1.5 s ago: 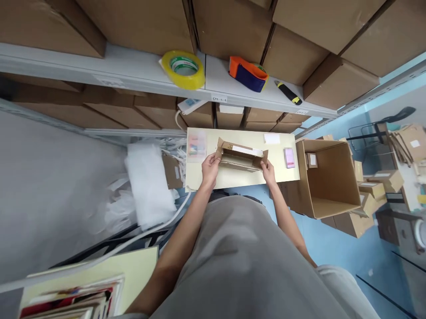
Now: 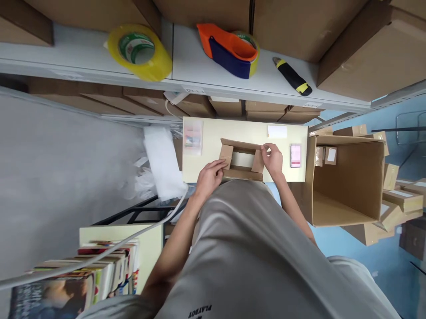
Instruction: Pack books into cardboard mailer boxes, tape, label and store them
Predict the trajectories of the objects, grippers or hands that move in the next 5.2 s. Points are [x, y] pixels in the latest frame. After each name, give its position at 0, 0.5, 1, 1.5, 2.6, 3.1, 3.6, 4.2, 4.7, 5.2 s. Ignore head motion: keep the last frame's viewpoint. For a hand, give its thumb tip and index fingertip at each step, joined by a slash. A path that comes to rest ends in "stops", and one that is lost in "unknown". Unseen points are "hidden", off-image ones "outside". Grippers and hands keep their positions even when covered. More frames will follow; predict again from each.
small cardboard mailer box: [242, 159] [243, 158] [242, 161] [245, 161] [245, 158] [243, 152] [251, 156] [240, 155] [237, 153] [237, 153]
orange and blue tape dispenser: [229, 51] [229, 51] [229, 51] [229, 51] [229, 51] [229, 51] [229, 51] [229, 51] [222, 39] [222, 65]
left hand: [224, 169]/[229, 166] [227, 159]/[226, 152] stops
right hand: [261, 145]/[261, 148] [261, 159]/[261, 160] [257, 163]/[261, 161] [260, 162]/[268, 151] [263, 156]/[260, 152] [259, 150]/[255, 150] [267, 157]/[265, 154] [253, 153]/[260, 145] [233, 68]/[240, 44] [219, 88]/[226, 78]

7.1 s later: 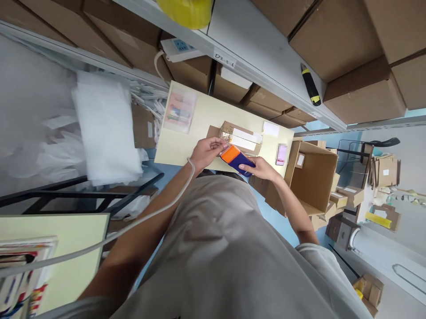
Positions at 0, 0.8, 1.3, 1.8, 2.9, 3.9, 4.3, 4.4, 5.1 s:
small cardboard mailer box: [241, 139] [241, 139] [241, 139] [232, 142] [237, 144] [242, 146] [233, 146] [233, 147] [229, 147]
orange and blue tape dispenser: [238, 160] [250, 144] [248, 144] [248, 144] [256, 148] [267, 152] [266, 155] [267, 154] [269, 156]
left hand: [234, 145]/[226, 146] [215, 129]/[212, 130] [213, 132]/[210, 133] [220, 134]/[215, 134] [216, 135]/[215, 134] [217, 136]/[216, 136] [205, 138]/[204, 137] [204, 138]/[203, 137] [215, 140]/[209, 137]
right hand: [237, 166]/[240, 170] [248, 148]/[255, 151] [244, 147]/[253, 151] [244, 147]/[255, 151] [252, 154]/[257, 156] [261, 154]/[262, 154] [262, 158]/[264, 156] [263, 158]/[267, 155] [249, 148]/[249, 144]

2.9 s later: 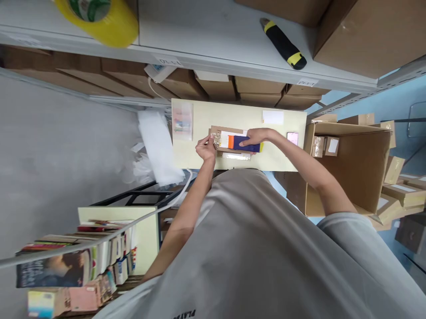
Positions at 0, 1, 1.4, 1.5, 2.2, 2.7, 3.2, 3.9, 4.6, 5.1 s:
small cardboard mailer box: [231, 142] [240, 142] [228, 146] [228, 146] [216, 149] [213, 135] [224, 147] [219, 144] stops
orange and blue tape dispenser: [244, 143] [272, 144] [272, 147] [272, 146] [269, 149] stops
left hand: [212, 137]/[212, 135] [213, 137]/[213, 137] [201, 141]/[202, 141] [201, 141]/[201, 140] [211, 141]/[207, 139] [199, 145]/[200, 134] [209, 148]/[208, 138] [201, 146]/[193, 138] [214, 158]/[215, 154] [215, 154]/[218, 157]
right hand: [235, 151]/[249, 151] [264, 146]/[267, 146] [268, 151]/[272, 148] [268, 151]/[274, 147] [245, 143]/[249, 138] [250, 145]/[255, 139] [256, 144]/[253, 148] [257, 145]/[257, 145] [240, 130]/[238, 126] [240, 132]/[239, 133]

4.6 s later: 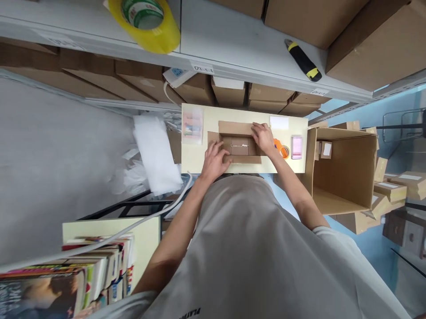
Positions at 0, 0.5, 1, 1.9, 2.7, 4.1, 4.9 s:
pink plastic-wrapped book: [192, 126] [192, 126] [192, 126] [191, 118] hidden [237, 147] [240, 143]
left hand: [229, 159]/[229, 156] [228, 156]/[230, 158] [228, 156]/[232, 155] [204, 127]/[184, 127] unknown
right hand: [253, 132]/[249, 129] [253, 135]/[250, 136] [253, 133]/[249, 135] [248, 155]/[248, 155] [237, 140]/[237, 138] [242, 146]/[239, 146] [257, 155]/[265, 145]

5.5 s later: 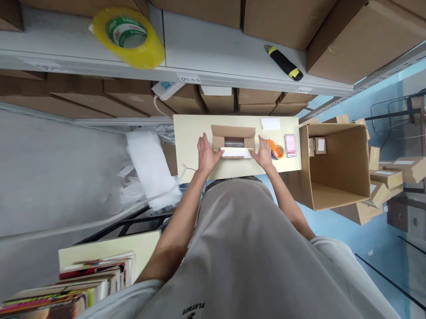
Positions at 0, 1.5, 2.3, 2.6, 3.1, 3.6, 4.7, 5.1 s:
orange and blue tape dispenser: [276, 150] [276, 150] [274, 146] [272, 139] [258, 141] [243, 158] [227, 163] [228, 164]
left hand: [224, 150]/[206, 132] [218, 145]/[219, 142] [224, 147]/[227, 144] [252, 152]/[251, 148] [255, 159]/[253, 158] [234, 155]/[235, 145] [217, 165]/[220, 160] [221, 153]/[222, 155]
right hand: [251, 149]/[257, 136] [255, 144]/[252, 143] [269, 150]/[271, 150] [269, 145]/[265, 144] [256, 150]/[247, 149] [240, 171]/[242, 160] [237, 176]/[236, 170] [230, 173]/[237, 168]

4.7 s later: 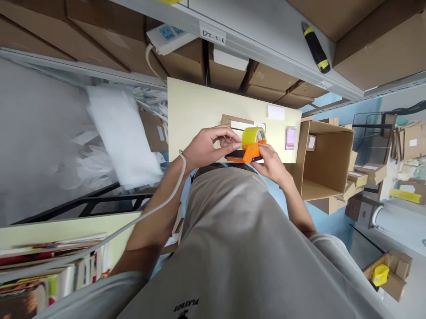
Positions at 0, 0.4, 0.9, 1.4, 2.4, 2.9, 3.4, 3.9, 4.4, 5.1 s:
orange and blue tape dispenser: [249, 146] [244, 147] [255, 147] [254, 143] [265, 145] [261, 135] [260, 132] [262, 133] [273, 135] [279, 138]
left hand: [242, 147]/[238, 142] [239, 135]/[234, 137] [243, 134]/[238, 139] [239, 130]/[232, 135] [209, 121]/[204, 124] [210, 119]/[206, 122] [214, 122]/[210, 125] [218, 124]/[212, 124] [222, 127]/[218, 125] [219, 128]/[215, 124]
right hand: [248, 161]/[248, 155] [240, 157]/[245, 153] [255, 156]/[259, 156] [254, 154]/[261, 151] [261, 148]/[274, 153] [255, 139]/[269, 140] [252, 137]/[267, 140] [253, 138]/[267, 140] [260, 140]/[270, 143] [271, 141]/[275, 140]

